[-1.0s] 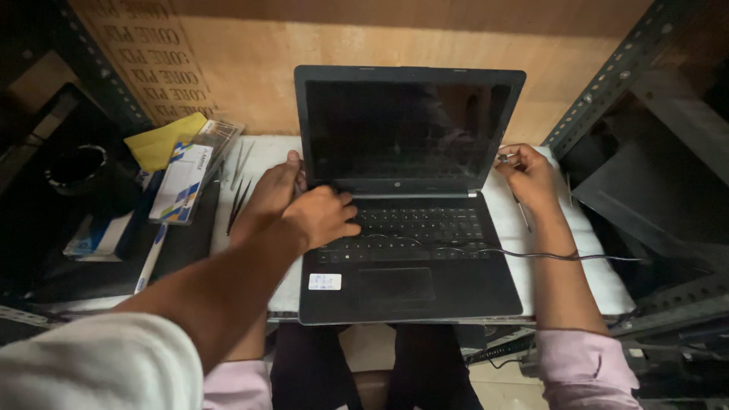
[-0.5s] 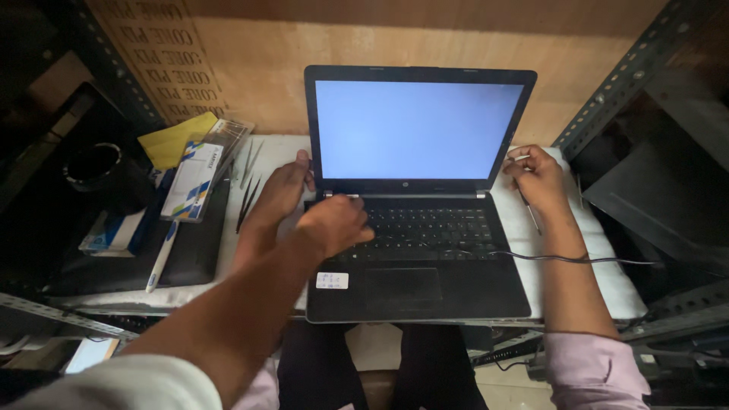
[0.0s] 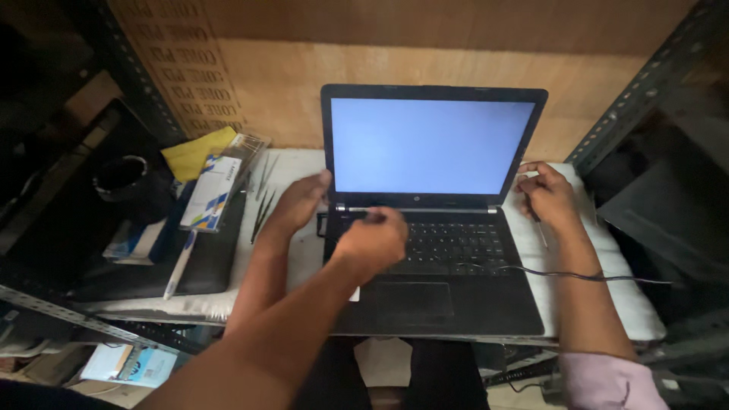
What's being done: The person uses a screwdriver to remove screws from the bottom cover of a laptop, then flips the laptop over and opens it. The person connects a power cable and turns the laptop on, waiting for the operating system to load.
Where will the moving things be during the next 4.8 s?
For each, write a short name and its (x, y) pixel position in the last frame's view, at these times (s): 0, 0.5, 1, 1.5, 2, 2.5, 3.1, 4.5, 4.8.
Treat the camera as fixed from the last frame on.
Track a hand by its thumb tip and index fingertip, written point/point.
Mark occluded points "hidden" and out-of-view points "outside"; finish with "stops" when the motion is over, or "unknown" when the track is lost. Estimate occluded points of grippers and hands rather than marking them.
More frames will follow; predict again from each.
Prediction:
left hand: (368, 237)/(378, 223) (347, 222)/(349, 207) (345, 216)/(339, 197) (338, 210)/(341, 188) (328, 219)/(322, 206) (337, 218)/(338, 212) (335, 213)/(339, 208) (329, 218)/(345, 212) (327, 218)/(340, 213)

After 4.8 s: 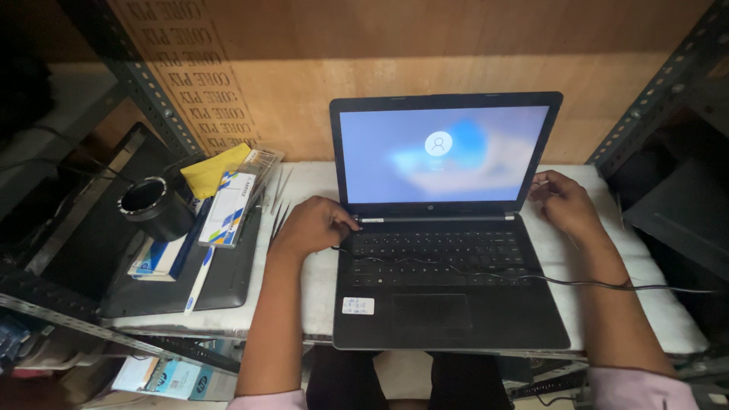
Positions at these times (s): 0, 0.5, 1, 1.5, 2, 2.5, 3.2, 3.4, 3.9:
left hand: (341, 232)/(355, 227) (340, 232)/(354, 227) (343, 233)/(359, 227) (339, 228)/(332, 222) (350, 231)/(332, 223) (351, 232)/(334, 226) (357, 231)/(337, 222) (356, 227)/(338, 220) (335, 209)/(336, 211)

